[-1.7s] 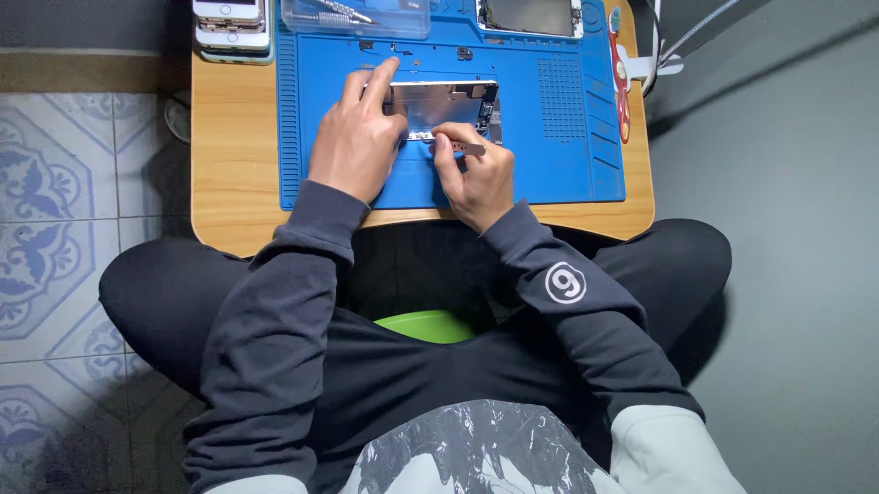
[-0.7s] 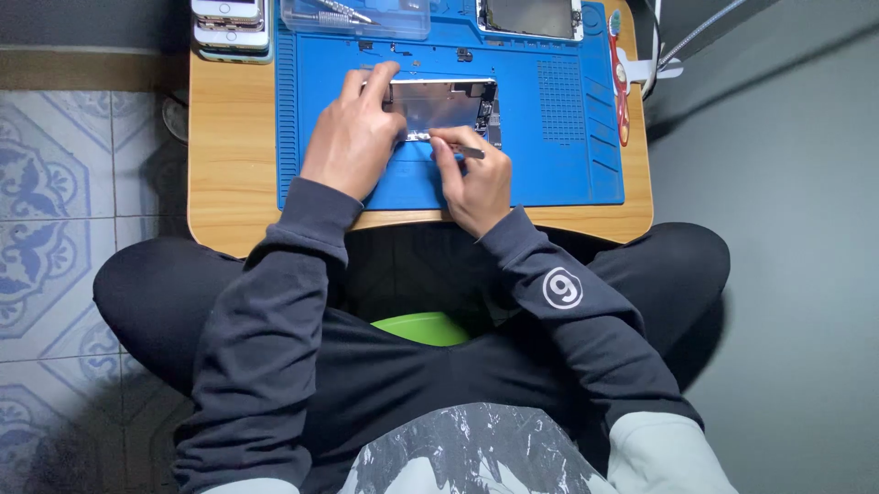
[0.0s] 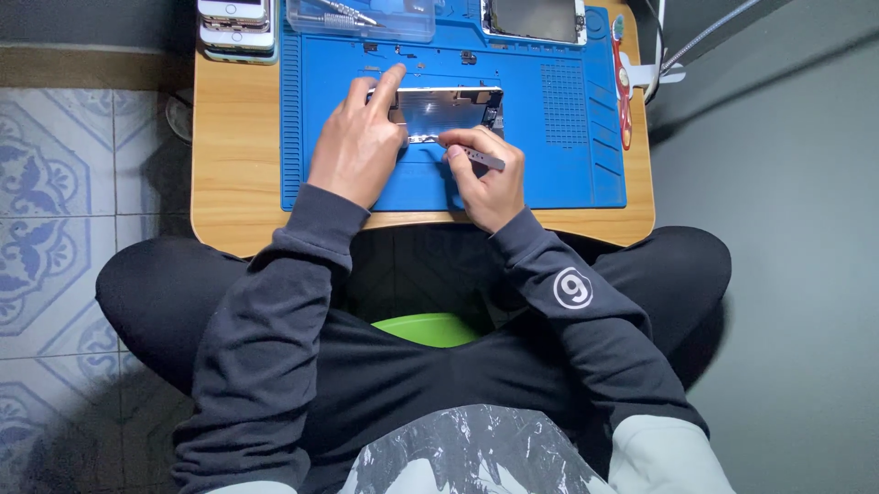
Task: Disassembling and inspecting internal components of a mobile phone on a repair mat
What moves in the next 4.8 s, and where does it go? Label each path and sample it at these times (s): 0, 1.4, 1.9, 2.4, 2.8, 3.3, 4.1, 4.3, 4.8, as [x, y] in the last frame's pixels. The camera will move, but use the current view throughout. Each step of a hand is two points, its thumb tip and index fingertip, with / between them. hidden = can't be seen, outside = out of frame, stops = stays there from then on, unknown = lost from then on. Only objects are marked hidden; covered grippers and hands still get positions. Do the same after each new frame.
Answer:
metal tweezers: [474, 155] [460, 158] [458, 160] [457, 161] [456, 161] [455, 162] [451, 141] [451, 140] [451, 147]
left hand: [388, 128]/[379, 139] [394, 124]/[386, 140] [387, 122]/[382, 144] [382, 126]/[377, 150] [394, 129]/[391, 142] [403, 133]/[396, 134] stops
right hand: [455, 145]/[442, 140] [440, 150]/[427, 140] [439, 152]/[426, 142] [438, 152]/[424, 144] [437, 152]/[424, 144] [437, 152]/[424, 145] [435, 139]/[422, 132] [434, 138]/[421, 131] [432, 146]/[420, 135]

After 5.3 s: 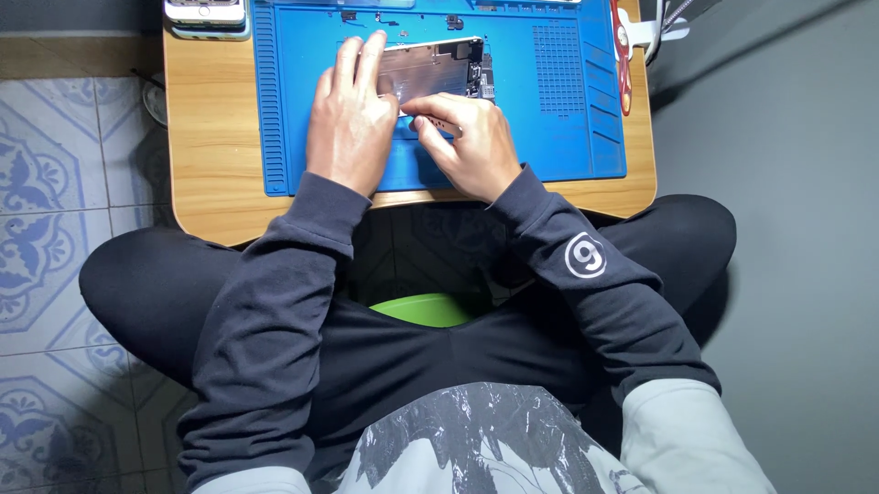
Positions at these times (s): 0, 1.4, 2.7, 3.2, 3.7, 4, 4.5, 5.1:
metal tweezers: [435, 122] [438, 124] [438, 123] [438, 124] [476, 123] [535, 86] [614, 36] [588, 56]
right hand: [417, 121]/[404, 110] [417, 121]/[404, 111] [417, 121]/[406, 113] [419, 122]/[406, 115] [443, 107]/[426, 110] [563, 29]/[556, 19] [589, 38]/[585, 39] [571, 52]/[568, 52]

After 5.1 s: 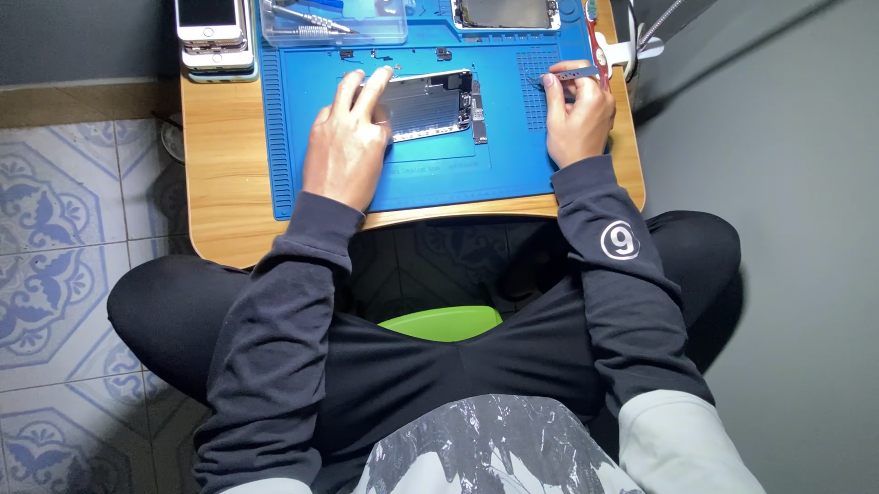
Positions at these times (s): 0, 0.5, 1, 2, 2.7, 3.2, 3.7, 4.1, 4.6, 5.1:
metal tweezers: [569, 75] [570, 74] [573, 74] [569, 73] [575, 77] [455, 147] [443, 143] [436, 145] stops
right hand: [552, 73]/[549, 73] [551, 72]/[547, 73] [554, 72]/[548, 76] [553, 71]/[545, 83] [555, 72]/[550, 70] [439, 148]/[435, 144] [424, 142]/[420, 136] [419, 145]/[415, 138] stops

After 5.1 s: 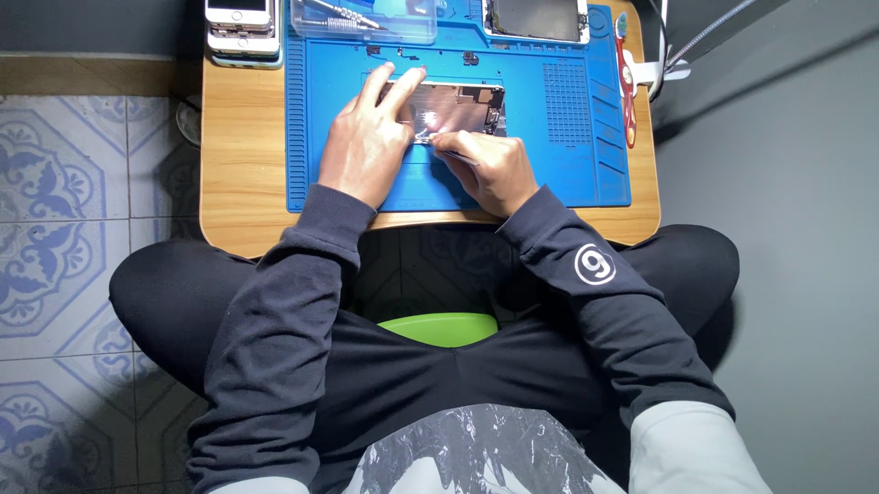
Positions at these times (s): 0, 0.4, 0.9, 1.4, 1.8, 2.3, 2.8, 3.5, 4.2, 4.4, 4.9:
metal tweezers: [455, 155] [455, 156] [457, 153] [458, 156] [457, 156] [460, 155] [598, 43] [582, 72] [582, 86] stops
left hand: [399, 129]/[394, 140] [398, 126]/[396, 136] [401, 129]/[398, 141] [400, 130]/[400, 140] [398, 131]/[399, 143] [398, 131]/[398, 142] [402, 115]/[398, 119] [403, 116]/[408, 101] [404, 135]/[395, 138] [406, 135]/[394, 144] [408, 134]/[395, 147]
right hand: [439, 151]/[435, 146] [440, 152]/[434, 146] [438, 151]/[436, 144] [439, 151]/[435, 145] [439, 153]/[436, 149] [443, 150]/[436, 142] [604, 49]/[598, 42] [584, 91]/[584, 72] outside outside outside

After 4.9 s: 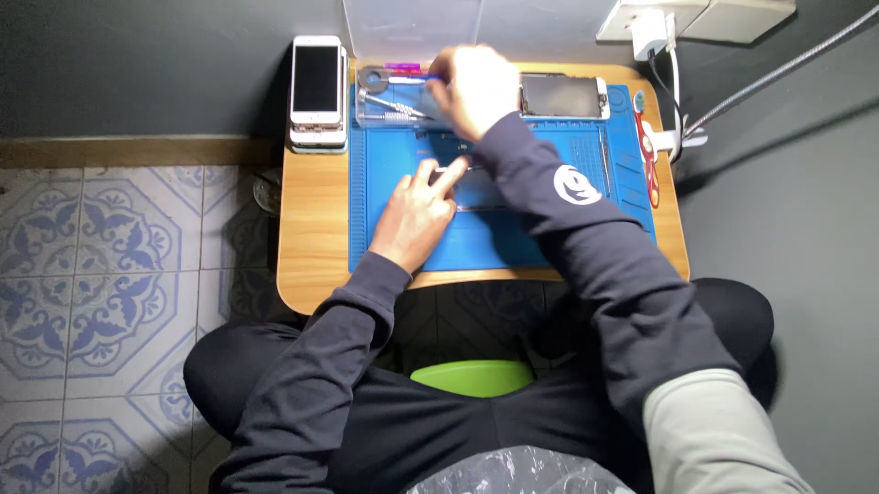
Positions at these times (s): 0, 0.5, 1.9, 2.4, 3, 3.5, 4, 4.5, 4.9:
small blue repair tool: [419, 80] [517, 174] [478, 188] [478, 187] [476, 189] [470, 188] [467, 194] stops
left hand: [452, 204]/[439, 214] [449, 198]/[444, 196] [453, 197]/[443, 198] [452, 197]/[443, 198] [450, 196]/[451, 193] [453, 202]/[450, 199] [449, 199]/[444, 185] [447, 196]/[441, 191] [444, 192]/[444, 177]
right hand: [430, 81]/[435, 76] [528, 171]/[533, 164] [472, 192]/[488, 173] [470, 194]/[488, 171] [468, 197]/[486, 178] [467, 194]/[472, 173] [464, 174]/[467, 170] [462, 171]/[467, 168] [455, 168]/[461, 161]

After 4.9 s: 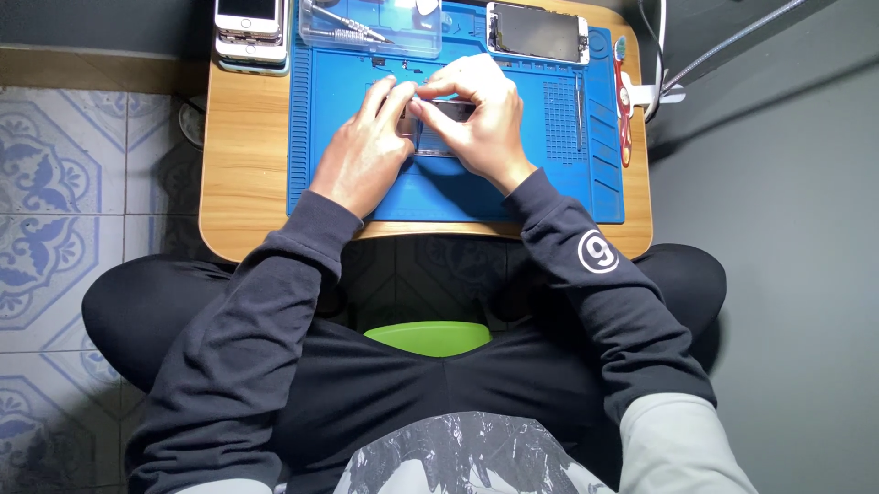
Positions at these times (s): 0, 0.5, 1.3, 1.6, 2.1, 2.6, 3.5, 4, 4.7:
left hand: [401, 131]/[401, 114] [405, 123]/[398, 120] [406, 135]/[398, 134] [404, 136]/[398, 140] [398, 124]/[389, 139] [401, 132]/[397, 148] [396, 137]/[398, 142] [406, 147]/[406, 140] [403, 96]/[415, 61]
right hand: [412, 100]/[419, 92] [421, 103]/[417, 87] [420, 99]/[414, 92] [414, 103]/[420, 98] [410, 115]/[423, 117] [414, 112]/[430, 110] [421, 113]/[428, 109] [488, 86]/[486, 71] [428, 157]/[424, 151]

